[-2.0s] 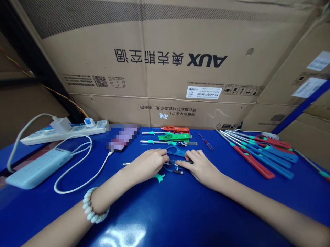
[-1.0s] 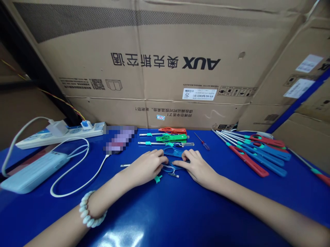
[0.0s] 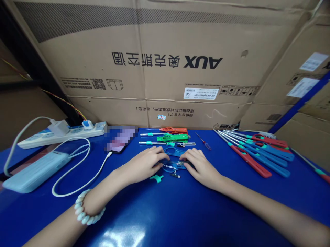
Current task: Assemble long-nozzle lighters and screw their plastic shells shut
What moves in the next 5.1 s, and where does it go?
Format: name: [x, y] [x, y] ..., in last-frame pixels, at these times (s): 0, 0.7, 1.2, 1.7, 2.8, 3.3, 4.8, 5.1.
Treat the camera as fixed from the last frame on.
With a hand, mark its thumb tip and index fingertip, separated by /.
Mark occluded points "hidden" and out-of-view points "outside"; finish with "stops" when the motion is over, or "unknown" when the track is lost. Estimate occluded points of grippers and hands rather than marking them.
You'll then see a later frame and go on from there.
small green trigger: [157, 178] [157, 178] [157, 178] [159, 178] [160, 178] [170, 168] [172, 165] [172, 165]
left hand: [162, 163]/[170, 162] [159, 164]/[164, 164] [157, 167]/[159, 169] [153, 176]/[156, 177] [155, 176]/[157, 178] [167, 166]/[168, 168] [166, 162]/[176, 163] [165, 161]/[175, 162]
right hand: [185, 162]/[181, 163] [188, 162]/[188, 167] [187, 166]/[187, 169] [180, 178]/[183, 180] [183, 166]/[183, 169] [183, 166]/[182, 169] [182, 163]/[182, 166] [182, 163]/[182, 166]

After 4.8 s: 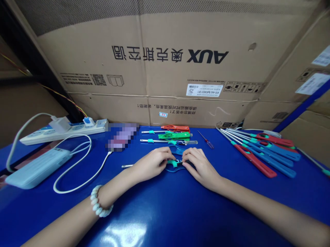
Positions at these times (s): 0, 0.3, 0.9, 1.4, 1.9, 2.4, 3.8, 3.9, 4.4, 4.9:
left hand: [167, 160]/[178, 161] [166, 159]/[177, 160] [166, 159]/[176, 161] [167, 161]/[177, 163] [167, 161]/[177, 165] [170, 164]/[174, 165] [170, 166]/[174, 166] [169, 162]/[176, 160] [165, 160]/[165, 165] [163, 162]/[165, 165]
right hand: [184, 162]/[184, 165] [184, 162]/[184, 165] [183, 162]/[183, 165] [184, 165]/[183, 169] [183, 166]/[183, 170] [183, 167]/[182, 171] [185, 170]/[184, 173] [185, 171]/[183, 173] [183, 173]/[177, 164] [182, 172]/[176, 164]

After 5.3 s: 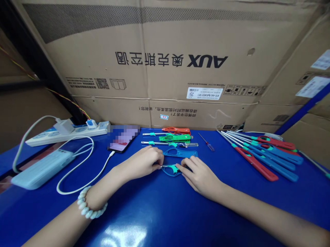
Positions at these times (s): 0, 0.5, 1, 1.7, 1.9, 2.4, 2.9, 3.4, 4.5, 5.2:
blue plastic shell cover: [180, 153] [180, 153] [180, 153] [180, 153] [180, 153] [180, 153] [180, 153] [180, 153] [181, 152] [184, 145]
left hand: [159, 164]/[160, 169] [163, 161]/[161, 165] [160, 161]/[162, 166] [161, 161]/[161, 166] [161, 161]/[160, 167] [162, 161]/[160, 166] [160, 161]/[160, 166] [161, 160]/[160, 166] [161, 160]/[161, 166] [161, 146]/[164, 148]
right hand: [184, 172]/[176, 166] [183, 170]/[177, 165] [185, 169]/[178, 158] [190, 164]/[188, 168] [190, 164]/[187, 169] [191, 163]/[187, 168] [196, 152]/[194, 155] [194, 152]/[194, 157] [192, 156]/[192, 151] [203, 149]/[203, 149]

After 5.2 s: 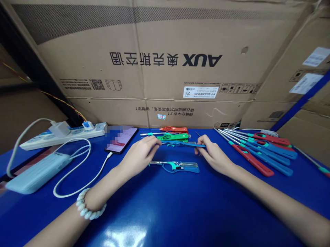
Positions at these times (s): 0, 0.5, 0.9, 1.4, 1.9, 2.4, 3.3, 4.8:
blue plastic shell cover: [181, 144] [181, 152] [179, 154] [181, 165] [180, 165] [180, 165] [179, 164] [182, 168]
left hand: [158, 146]/[161, 148] [164, 151]/[166, 152] [162, 151]/[166, 153] [163, 161]/[166, 161] [159, 163]/[165, 163] [159, 164]/[165, 163] [158, 168]/[164, 165] [173, 167]/[174, 168]
right hand: [200, 148]/[200, 148] [198, 151]/[191, 146] [193, 156]/[187, 152] [190, 167]/[188, 162] [188, 169]/[186, 162] [188, 170]/[186, 163] [187, 171]/[189, 167] [184, 171]/[185, 171]

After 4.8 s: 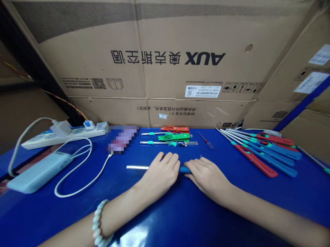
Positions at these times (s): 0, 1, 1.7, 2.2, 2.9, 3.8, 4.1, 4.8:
blue long-nozzle lighter body: [180, 169] [177, 154] [183, 168] [184, 172] [183, 170] [178, 165] [175, 157] [168, 168]
blue plastic shell cover: [185, 169] [185, 156] [187, 168] [187, 172] [186, 169] [184, 165] [182, 157] [180, 168]
left hand: [175, 167]/[175, 169] [165, 158]/[164, 151] [178, 167]/[173, 170] [179, 172]/[174, 175] [179, 172]/[173, 174] [171, 163]/[167, 165] [163, 158]/[164, 155] [176, 172]/[179, 170]
right hand: [186, 171]/[187, 171] [195, 161]/[199, 163] [197, 166]/[192, 170] [197, 167]/[192, 172] [185, 173]/[192, 172] [187, 171]/[190, 164] [193, 162]/[192, 160] [201, 153]/[197, 155]

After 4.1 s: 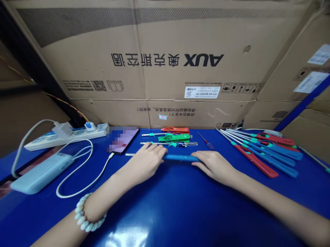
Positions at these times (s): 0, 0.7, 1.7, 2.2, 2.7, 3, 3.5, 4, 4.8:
blue long-nozzle lighter body: [174, 158] [168, 168] stops
blue plastic shell cover: [181, 158] [180, 168] stops
tiny metal screw: hidden [197, 156] [197, 156] [194, 154] [191, 158] [187, 164] [185, 167] stops
left hand: [163, 158]/[164, 155] [176, 173]/[178, 171] [177, 173]/[179, 172] unknown
right hand: [193, 162]/[191, 160] [200, 153]/[196, 155] [202, 148]/[201, 151] [196, 154]/[195, 155] [194, 159]/[195, 162] [189, 164]/[190, 169] [187, 167]/[188, 173] [188, 165]/[188, 168] [188, 167]/[188, 169]

